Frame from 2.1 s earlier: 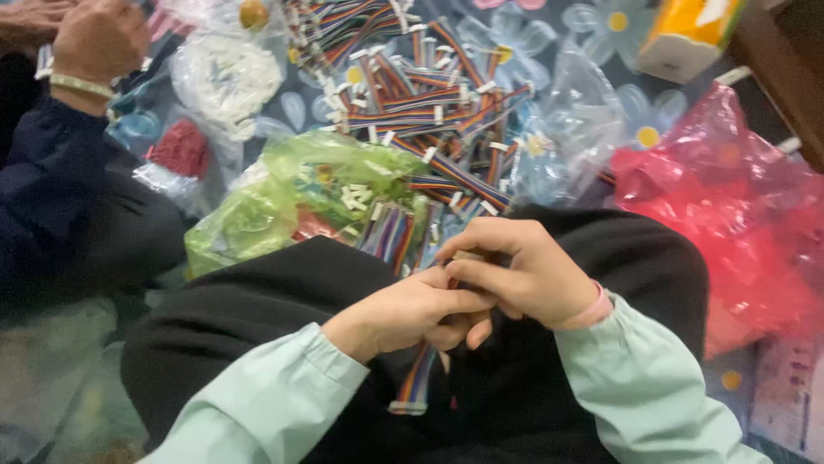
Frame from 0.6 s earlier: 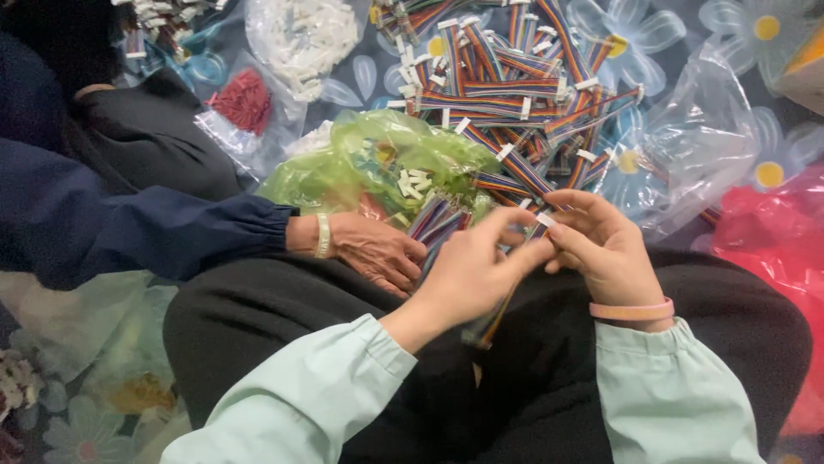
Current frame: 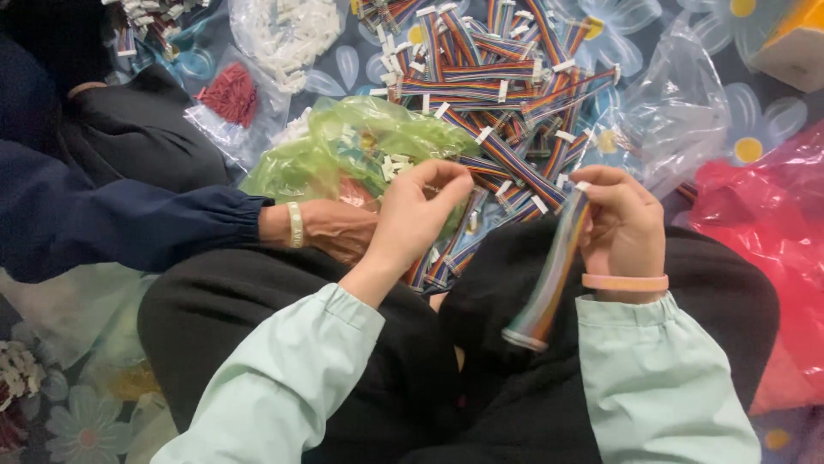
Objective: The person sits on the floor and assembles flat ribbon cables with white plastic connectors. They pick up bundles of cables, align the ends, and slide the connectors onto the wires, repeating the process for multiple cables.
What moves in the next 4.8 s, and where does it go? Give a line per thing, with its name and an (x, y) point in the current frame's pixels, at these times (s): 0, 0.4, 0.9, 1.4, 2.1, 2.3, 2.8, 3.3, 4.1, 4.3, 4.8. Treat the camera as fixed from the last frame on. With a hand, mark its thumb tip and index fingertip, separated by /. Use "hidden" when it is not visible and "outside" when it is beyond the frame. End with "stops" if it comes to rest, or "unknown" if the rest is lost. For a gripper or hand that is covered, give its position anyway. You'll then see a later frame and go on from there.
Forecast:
rainbow ribbon cable: (554, 268) (617, 302) (561, 273) (524, 251) (501, 238) (517, 247) (531, 234) (556, 232) (446, 222) (443, 220) (450, 216)
bundle of rainbow ribbon cables: (431, 251) (431, 251) (426, 254) (436, 245) (454, 246) (442, 258) (454, 248) (410, 205) (419, 192) (426, 189) (353, 146)
green plastic bag: (354, 155) (354, 155) (354, 155) (354, 155) (354, 155) (354, 155) (354, 155) (354, 155) (354, 155) (354, 155) (369, 148)
left hand: (472, 184)/(469, 175) (410, 226)/(383, 170) (397, 224)/(397, 230) (414, 218)/(414, 216) (438, 236)/(430, 238) (438, 227)/(421, 217) (456, 270)/(414, 204) (424, 199)/(401, 165) (459, 201)/(438, 139) (438, 205)/(443, 138) (357, 118)/(333, 68)
right hand: (597, 189)/(580, 173) (635, 203)/(619, 188) (551, 196)/(565, 155) (530, 178)/(536, 146) (533, 170)/(524, 144) (554, 182)/(538, 164) (546, 168)/(535, 151) (535, 163)/(556, 137) (436, 195)/(437, 182) (440, 188)/(443, 180) (474, 173)/(476, 169)

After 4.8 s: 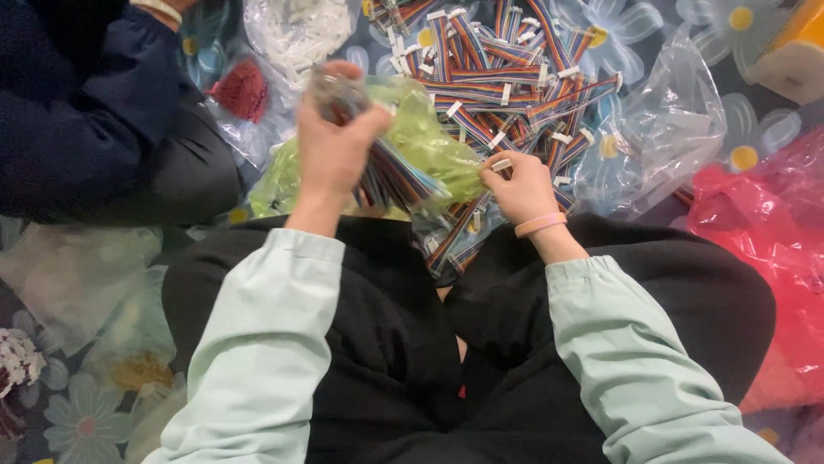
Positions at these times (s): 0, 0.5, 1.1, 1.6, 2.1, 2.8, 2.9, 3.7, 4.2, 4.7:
rainbow ribbon cable: (463, 217) (484, 205) (578, 195) (554, 205) (546, 202) (520, 223) (515, 213) (459, 210) stops
bundle of rainbow ribbon cables: (376, 148) (467, 310) (452, 258) (461, 353) (474, 349) (485, 322) stops
green plastic bag: (380, 155) (369, 154) (361, 157) (361, 157) (361, 157) (400, 158) (389, 148) (391, 186) (394, 205) (408, 199)
left hand: (382, 121)/(361, 74) (503, 275)/(473, 240) (482, 220)/(466, 200) (485, 288)/(481, 282) (489, 282)/(452, 220) (379, 148)/(377, 155) (342, 150)/(340, 147) (318, 123)/(294, 73) (334, 114)/(331, 79) (357, 108)/(368, 78)
right hand: (485, 176)/(486, 172) (489, 198)/(498, 189) (538, 148)/(533, 151) (529, 155)/(526, 132) (530, 163)/(535, 146) (506, 182)/(504, 164) (500, 175)/(498, 159) (473, 276)/(490, 274) (416, 263)/(397, 255) (406, 117)/(405, 86)

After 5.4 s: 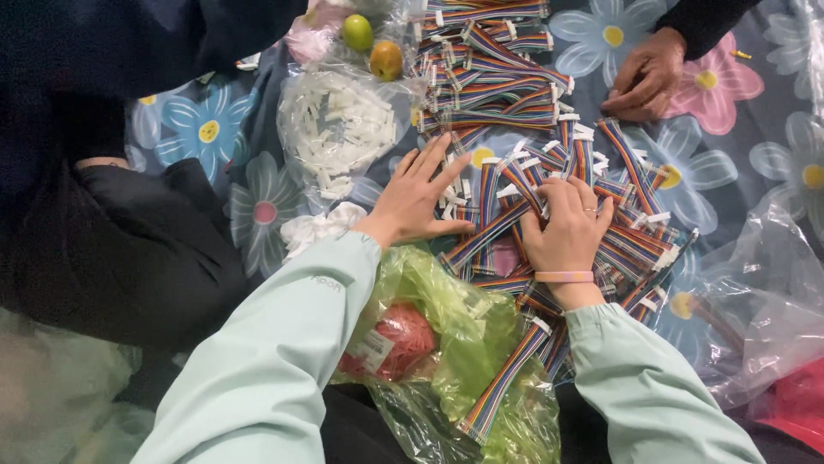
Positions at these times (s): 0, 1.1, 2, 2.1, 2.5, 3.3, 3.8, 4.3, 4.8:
loose heap of ribbon cables with connectors: (573, 232) (581, 231) (603, 223) (603, 223) (598, 240) stops
handful of white plastic connectors: (453, 196) (450, 204) (465, 215) (469, 219) (487, 237) (542, 291) (549, 407) (523, 369) (554, 391)
left hand: (473, 229)/(470, 152) (477, 229)/(466, 192) (493, 213)/(476, 196) (468, 208)/(459, 196) (476, 208)/(472, 198) (571, 299)/(562, 289) (533, 256)/(530, 254) (452, 200)/(444, 195) (460, 344)/(456, 342)
right hand: (530, 212)/(536, 192) (494, 216)/(530, 181) (510, 226)/(522, 224) (514, 224)/(524, 222) (517, 223)/(527, 220) (546, 262)/(500, 267) (554, 351)/(533, 361) (519, 324)/(504, 338) (484, 377)/(481, 363)

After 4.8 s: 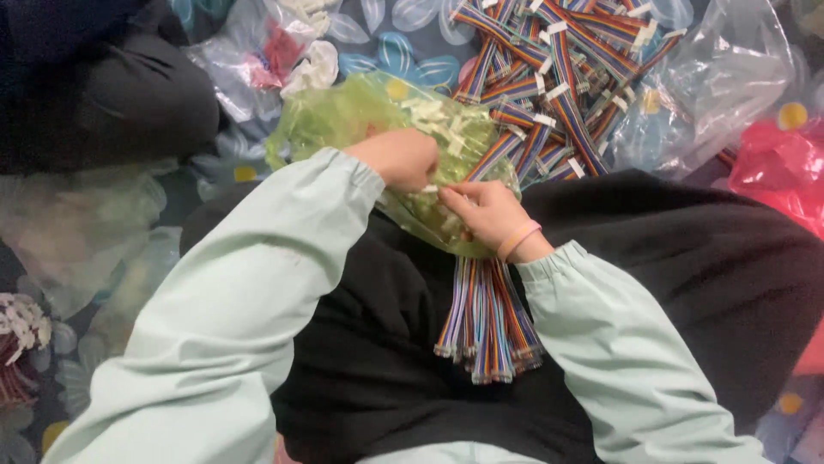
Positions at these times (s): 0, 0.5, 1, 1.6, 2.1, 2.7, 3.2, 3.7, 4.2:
handful of white plastic connectors: (498, 199) (528, 206) (594, 412) (559, 403) (534, 396) (563, 384) (547, 383) (579, 358) hidden
rainbow ribbon cable: hidden hidden hidden hidden hidden (498, 281) (485, 302) (480, 373) (475, 377)
left hand: (418, 180)/(416, 182) (520, 358)/(519, 321) (535, 396)/(538, 377) (483, 389)/(504, 318) (508, 378)/(496, 367) (514, 359)/(535, 355) (496, 311)/(510, 326) (513, 336)/(520, 352) (514, 354)/(524, 355)
right hand: (438, 201)/(440, 195) (546, 141)/(515, 166) (574, 361)/(558, 409) (560, 363)/(547, 384) (504, 349)/(505, 390) (525, 367)/(512, 376) (506, 376)/(498, 386) (544, 310)/(520, 317) (527, 314)/(508, 321)

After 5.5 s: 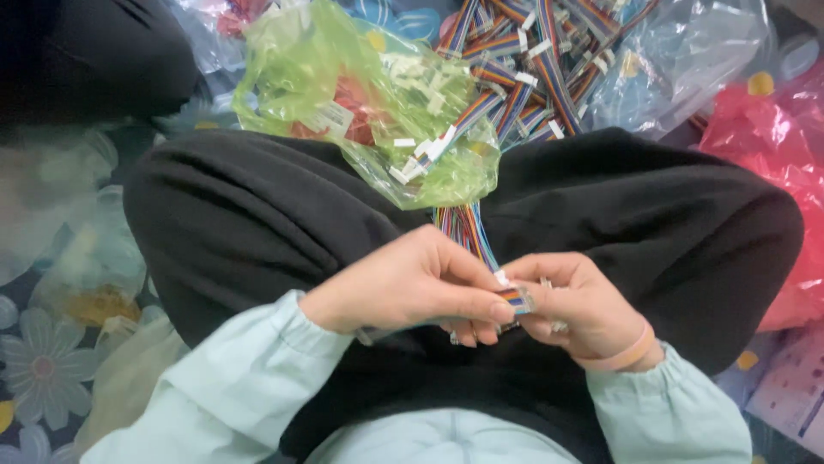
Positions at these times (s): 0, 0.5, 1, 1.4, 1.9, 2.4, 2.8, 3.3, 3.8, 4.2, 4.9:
handful of white plastic connectors: (552, 309) (564, 305) (562, 306) (557, 301) (552, 293) (546, 299) (546, 295) (538, 298) (540, 288) (549, 300) (569, 268)
rainbow ribbon cable: (444, 313) (433, 300) (432, 301) (430, 301) (436, 295) (428, 293) (429, 283) (424, 276) (415, 270) (414, 247) (429, 216)
white plastic connector: (502, 277) (517, 289) (516, 290) (513, 291) (512, 279) (506, 295) (508, 284) (505, 279) (502, 261) (508, 257) (528, 226)
left hand: (496, 312)/(502, 324) (484, 304)/(477, 315) (486, 306)/(477, 320) (482, 305)/(472, 316) (487, 294)/(474, 307) (467, 304)/(453, 323) (477, 292)/(468, 310) (480, 286)/(466, 303) (479, 284)/(463, 286) (474, 267)/(478, 256) (475, 240)/(478, 181)
right hand: (523, 295)/(504, 288) (526, 292)/(506, 282) (526, 292)/(502, 285) (521, 295)/(503, 284) (515, 287)/(505, 275) (502, 307)/(495, 297) (508, 292)/(501, 283) (500, 283)/(498, 273) (508, 268)/(496, 256) (523, 254)/(500, 251) (545, 230)/(531, 215)

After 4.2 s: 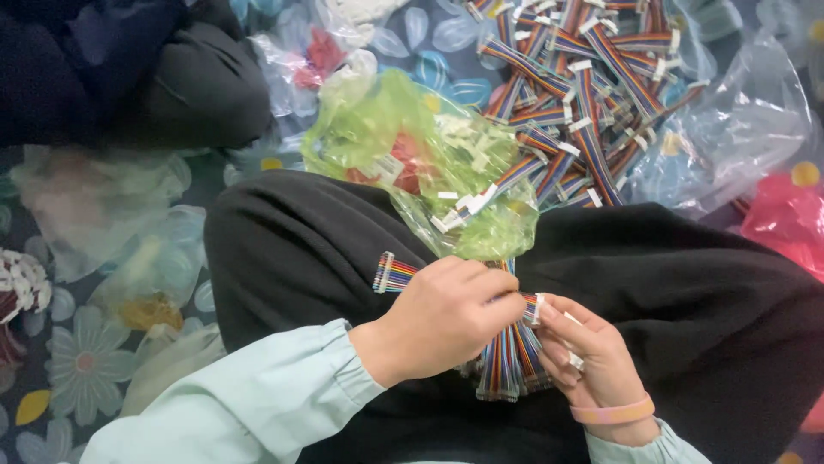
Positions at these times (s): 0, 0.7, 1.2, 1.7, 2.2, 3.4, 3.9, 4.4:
handful of white plastic connectors: (574, 354) (594, 325) (601, 314) (577, 360) (560, 408) (557, 362) (553, 374) (595, 379)
rainbow ribbon cable: (457, 290) (472, 265) (518, 145) stops
white plastic connector: (538, 308) (558, 282) (533, 98) (533, 98) (533, 98) hidden hidden hidden
rainbow ribbon cable: hidden hidden hidden hidden (503, 322) (506, 271) (500, 274) (500, 344)
left hand: (508, 313)/(512, 304) (510, 290)/(515, 238) (508, 217)/(510, 192) (468, 386)/(477, 347) (514, 386)/(521, 370) (533, 332)/(550, 325) (517, 312)/(534, 322) (531, 300)/(548, 300)
right hand: (550, 308)/(528, 303) (572, 287)/(559, 272) (605, 260)/(580, 273) (544, 305)/(536, 333) (525, 362)/(523, 401) (523, 354)/(515, 337) (517, 360)/(511, 369) (569, 330)/(543, 324)

